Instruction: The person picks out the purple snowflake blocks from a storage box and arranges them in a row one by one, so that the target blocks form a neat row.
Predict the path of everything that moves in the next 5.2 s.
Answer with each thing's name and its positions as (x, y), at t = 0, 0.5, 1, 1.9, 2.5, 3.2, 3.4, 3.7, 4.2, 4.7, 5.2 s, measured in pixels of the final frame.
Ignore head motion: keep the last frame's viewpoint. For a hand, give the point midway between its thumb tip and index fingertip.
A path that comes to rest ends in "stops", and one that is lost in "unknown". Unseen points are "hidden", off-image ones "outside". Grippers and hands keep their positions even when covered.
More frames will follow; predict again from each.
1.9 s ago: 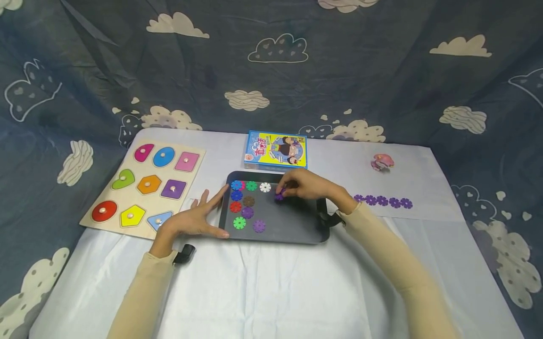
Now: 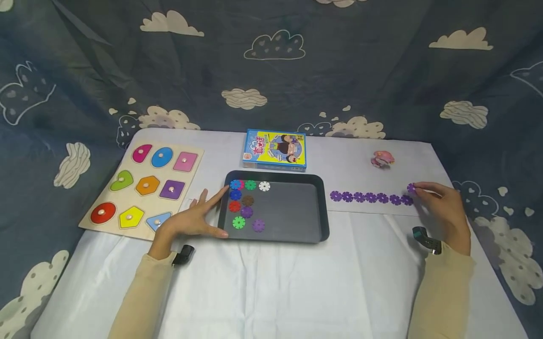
purple snowflake block: (411, 189) (418, 199) stops
right hand: (420, 185) (429, 196) (432, 200) (431, 200) (431, 198) (372, 175) (348, 175) (322, 179) (283, 192) (260, 204) (254, 210)

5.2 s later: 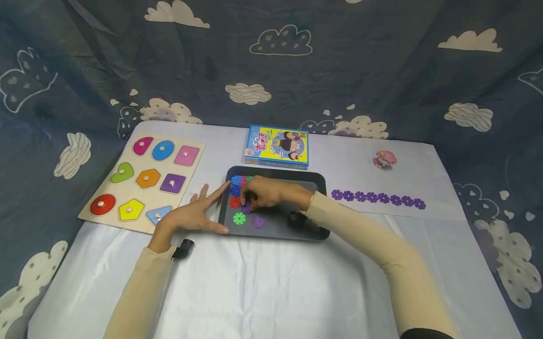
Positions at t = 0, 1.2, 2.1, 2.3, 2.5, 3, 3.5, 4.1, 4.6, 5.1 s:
purple snowflake block: (247, 209) (255, 204) (301, 186) (321, 180) (341, 171) (381, 171) (413, 177) (437, 196) (436, 205) (434, 206)
right hand: (255, 207) (262, 205) (308, 185) (329, 178) (348, 171) (388, 168) (421, 174) (443, 193) (445, 205) (445, 205)

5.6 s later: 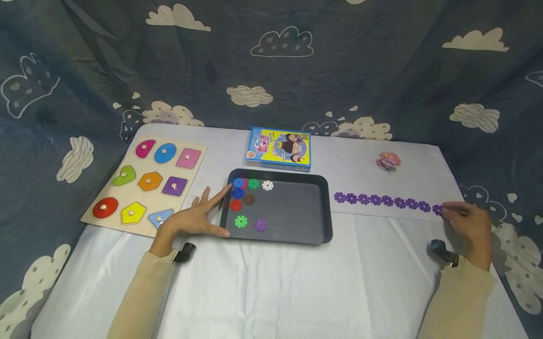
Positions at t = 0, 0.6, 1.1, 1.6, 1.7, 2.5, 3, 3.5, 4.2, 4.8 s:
purple snowflake block: (261, 225) (261, 225) (261, 225) (261, 225) (261, 225) (261, 225) (261, 225) (258, 226) (270, 213) (326, 181)
right hand: (452, 207) (443, 193) (388, 173) (338, 178) (327, 180) (284, 200) (268, 223) (268, 226) (276, 209) (335, 180)

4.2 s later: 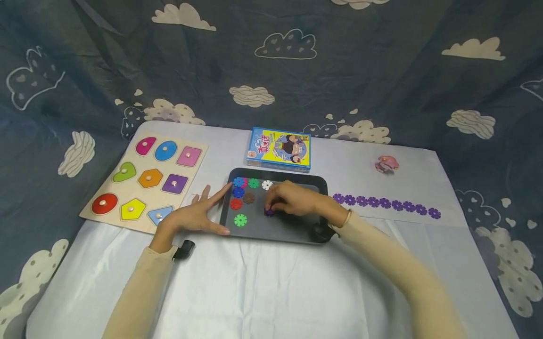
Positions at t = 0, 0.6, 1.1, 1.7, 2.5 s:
purple snowflake block: (270, 212) (326, 182) (385, 180) (446, 207) (446, 210)
right hand: (276, 209) (334, 181) (393, 179) (454, 207) (456, 212)

